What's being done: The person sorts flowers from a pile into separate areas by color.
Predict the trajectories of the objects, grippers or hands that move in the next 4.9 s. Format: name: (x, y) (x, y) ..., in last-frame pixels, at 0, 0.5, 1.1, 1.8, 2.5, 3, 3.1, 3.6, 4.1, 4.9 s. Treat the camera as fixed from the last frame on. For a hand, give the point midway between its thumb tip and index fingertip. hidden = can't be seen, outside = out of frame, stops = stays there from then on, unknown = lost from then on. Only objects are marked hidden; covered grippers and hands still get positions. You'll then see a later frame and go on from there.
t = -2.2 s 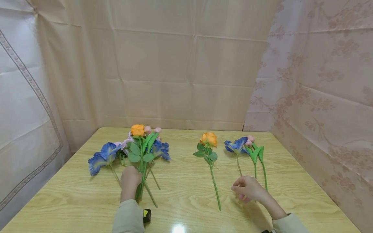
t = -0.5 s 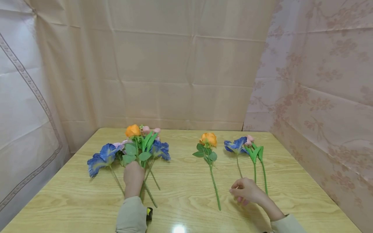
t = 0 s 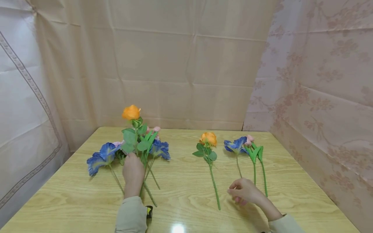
orange rose: (135, 139) (148, 137) (174, 142) (194, 150) (200, 153) (203, 156) stops
left hand: (137, 159) (151, 157) (175, 162) (195, 171) (199, 175) (200, 178) (200, 178) (200, 180) (200, 180) (193, 176)
right hand: (228, 191) (225, 190) (216, 187) (197, 185) (200, 181) (206, 178) (207, 178) (208, 177) stops

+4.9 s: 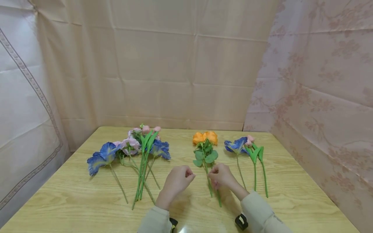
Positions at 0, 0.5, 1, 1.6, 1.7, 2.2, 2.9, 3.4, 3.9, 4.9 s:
pink tulip: (147, 152) (147, 152) (147, 152) (147, 152) (147, 152) (147, 152) (152, 141) (174, 143) (196, 148) (210, 147)
left hand: (194, 176) (163, 165) (147, 169) (143, 171) (143, 171) (143, 171) (154, 167) (177, 169) (194, 175) (201, 179)
right hand: (209, 176) (208, 179) (208, 181) (207, 182) (207, 182) (207, 183) (206, 184) (198, 182) (191, 185) (211, 184)

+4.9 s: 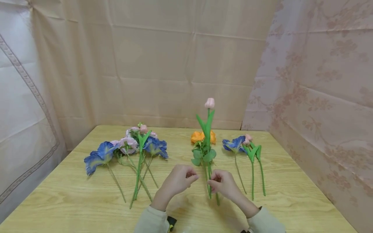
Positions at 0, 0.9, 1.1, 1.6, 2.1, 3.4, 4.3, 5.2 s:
pink tulip: (208, 146) (252, 148) (252, 152) (253, 159) stops
left hand: (199, 178) (198, 181) (198, 181) (198, 182) (198, 183) (183, 169) (125, 173) (119, 181)
right hand: (209, 182) (252, 173) (255, 174) (257, 180) (256, 184) (248, 177) (241, 180) (240, 182)

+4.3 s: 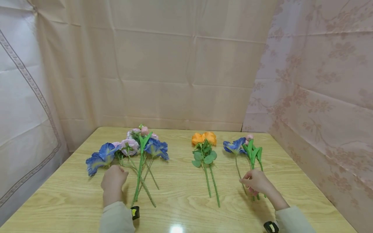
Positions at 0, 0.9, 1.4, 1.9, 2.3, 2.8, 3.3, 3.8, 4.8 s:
blue iris: (107, 161) (108, 164) (109, 154) (112, 144) (135, 136) (155, 135) (181, 142) (198, 145) (213, 135)
left hand: (126, 174) (120, 182) (116, 180) (122, 167) (141, 164) (164, 165) (185, 174) (199, 181) (202, 183)
right hand: (242, 182) (241, 183) (241, 184) (240, 185) (237, 186) (230, 185) (217, 185) (201, 191) (214, 177)

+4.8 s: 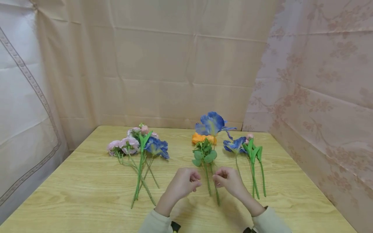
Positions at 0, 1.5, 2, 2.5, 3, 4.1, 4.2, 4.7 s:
blue iris: (213, 134) (224, 150) stops
left hand: (202, 182) (201, 187) (201, 187) (189, 176) (153, 162) (139, 180) (139, 181) (135, 178)
right hand: (214, 176) (232, 178) (231, 179) (231, 178) (227, 178) (225, 180) stops

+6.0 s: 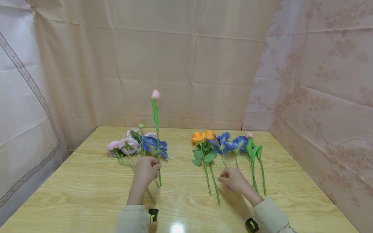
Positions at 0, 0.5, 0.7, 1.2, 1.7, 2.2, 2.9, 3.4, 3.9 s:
pink tulip: (158, 137) (184, 143) (201, 149) (209, 151) (216, 152) (236, 156) (254, 159) (254, 162) (255, 162)
left hand: (162, 166) (185, 175) (197, 183) (205, 189) (208, 195) (208, 195) stops
right hand: (219, 179) (208, 175) (205, 170) (205, 171) (215, 172) (239, 173) (257, 170) (256, 175) (256, 176)

